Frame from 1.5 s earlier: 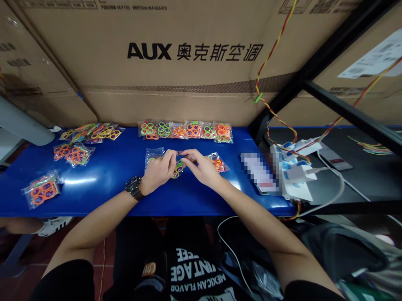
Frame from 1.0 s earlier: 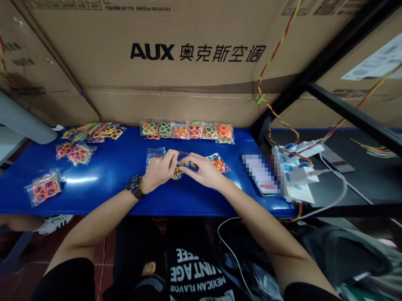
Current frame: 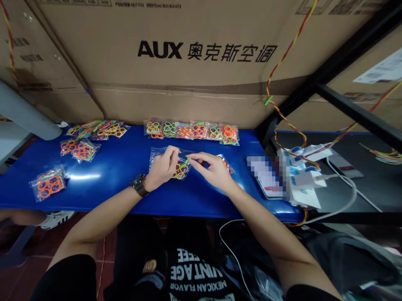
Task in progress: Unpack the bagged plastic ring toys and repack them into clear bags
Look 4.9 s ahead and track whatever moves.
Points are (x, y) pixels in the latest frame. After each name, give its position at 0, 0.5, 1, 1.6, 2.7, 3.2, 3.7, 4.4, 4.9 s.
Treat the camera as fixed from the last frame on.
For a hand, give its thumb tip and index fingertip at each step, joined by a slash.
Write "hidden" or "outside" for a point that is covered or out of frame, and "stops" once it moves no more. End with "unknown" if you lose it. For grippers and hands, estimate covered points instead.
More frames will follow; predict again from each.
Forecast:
clear bag of yellow rings: (181, 169) (184, 167) (181, 169) (188, 167) (186, 165) (187, 165) (183, 168) (187, 162) (184, 166)
left hand: (177, 153)/(179, 153) (180, 155)/(182, 157) (179, 152)/(181, 155) (187, 156)/(186, 154) (183, 151)/(183, 155) (184, 153)/(184, 153) (185, 152)/(184, 155) (190, 163)/(188, 154) (186, 153)/(184, 156)
right hand: (190, 162)/(186, 159) (189, 160)/(188, 161) (187, 165)/(185, 161) (193, 158)/(191, 156) (195, 152)/(194, 154) (195, 155)/(195, 147) (189, 160)/(190, 160) (195, 153)/(194, 155) (190, 158)/(190, 160)

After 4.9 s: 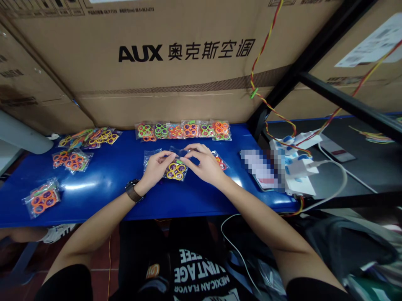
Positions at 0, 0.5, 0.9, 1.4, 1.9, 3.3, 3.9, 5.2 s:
clear bag of yellow rings: (177, 168) (176, 164) (175, 164) (180, 164) (180, 164) (178, 163) (181, 164) (183, 178)
left hand: (177, 154)/(177, 157) (173, 151)/(172, 153) (172, 151)/(172, 152) (171, 151)/(174, 149) (170, 152)/(170, 152) (175, 155)/(169, 148) (175, 156)/(171, 156) (145, 152)/(140, 158)
right hand: (182, 160)/(183, 161) (187, 153)/(189, 145) (185, 153)/(186, 154) (188, 150)/(187, 151) (189, 152)/(185, 152) (188, 149)/(189, 148) (185, 154)/(187, 155) (165, 177)/(166, 173)

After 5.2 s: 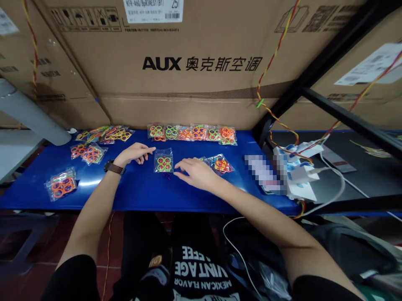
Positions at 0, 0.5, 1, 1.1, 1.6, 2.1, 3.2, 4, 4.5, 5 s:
clear bag of green rings: (163, 162) (165, 159) (168, 159) (168, 159) (169, 160) (169, 160) (168, 157) (172, 154) stops
small purple plastic peg: (169, 177) (165, 178) (170, 150) (170, 149) (171, 152) (171, 152) (171, 151) (173, 149) stops
left hand: (157, 149)/(151, 155) (160, 149)/(161, 151) (166, 147)/(167, 150) (167, 147)/(168, 150) (167, 148)/(167, 152) (167, 148)/(167, 151) (164, 145)/(164, 147) (163, 143)/(162, 145) (169, 147)/(167, 148) (168, 146)/(166, 148)
right hand: (175, 173)/(176, 169) (166, 180)/(169, 180) (175, 150)/(172, 150) (175, 150)/(172, 148) (177, 152)/(173, 149) (176, 153)/(172, 152) (181, 145)/(177, 144) (181, 145)/(180, 143) (180, 147)/(179, 144) (181, 144)/(181, 149)

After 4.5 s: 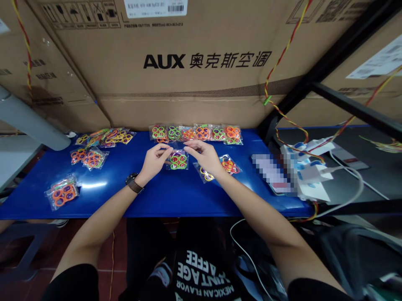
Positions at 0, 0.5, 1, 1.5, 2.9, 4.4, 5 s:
right hand: (185, 149)/(184, 146) (186, 146)/(186, 150) (187, 145)/(184, 149) (183, 149)/(182, 148) (188, 150)/(182, 151) (188, 149)/(182, 147) (207, 186)/(200, 169)

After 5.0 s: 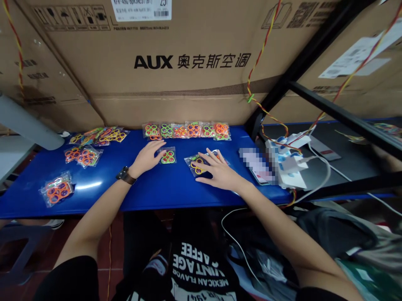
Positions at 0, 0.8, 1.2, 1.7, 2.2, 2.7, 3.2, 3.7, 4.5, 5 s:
clear bag of yellow rings: (197, 166) (183, 155) (195, 143) (196, 139) (186, 135) (166, 130) stops
clear bag of green rings: (168, 156) (166, 157) (164, 151) (149, 118) (151, 129) stops
clear bag of red-orange and blue rings: (217, 157) (217, 157) (217, 157) (217, 157) (217, 157) (217, 157) (202, 158) (195, 155) (177, 130) (180, 131)
left hand: (165, 152)/(167, 144) (170, 163)/(174, 149) (163, 155)/(168, 146) (150, 128)/(149, 117) (148, 131)/(154, 124) (151, 135)/(156, 126) (153, 137)/(157, 126) (153, 138)/(155, 125) (154, 139)/(156, 126) (159, 137)/(162, 127)
right hand: (197, 180)/(191, 164) (187, 159)/(180, 151) (194, 145)/(190, 145) (196, 141)/(193, 137) (191, 139)/(185, 132) (170, 135)/(166, 126) (201, 168)/(199, 151) (198, 159)/(194, 150) (174, 132)/(175, 126) (174, 139)/(175, 128)

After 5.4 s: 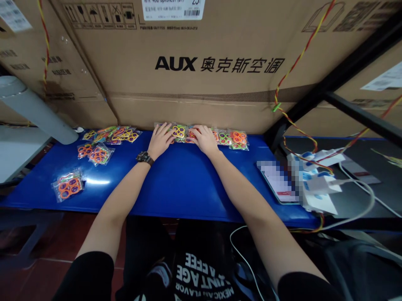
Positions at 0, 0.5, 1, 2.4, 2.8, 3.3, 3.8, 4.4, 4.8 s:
clear bag of orange and purple rings: (68, 186) (68, 186) (68, 186) hidden (95, 162) (139, 171) (206, 170) (210, 171) (210, 173)
clear bag of orange and multicolor rings: (100, 154) (100, 154) (100, 154) (104, 157) hidden hidden hidden (181, 169) (184, 171)
left hand: (175, 137)/(177, 130) (174, 140)/(173, 127) (171, 134)/(171, 133) (103, 164)/(97, 154) (96, 166)/(96, 163) (130, 181)/(134, 169) (196, 175)/(200, 163) (177, 148)/(175, 151) (189, 174)/(187, 160)
right hand: (188, 138)/(189, 130) (186, 144)/(189, 129) (192, 151)/(195, 150) (192, 159)/(191, 156) (193, 159)/(191, 155) (194, 157)/(191, 152) (205, 142)/(198, 151) (201, 154)/(201, 158) (205, 171)/(209, 167)

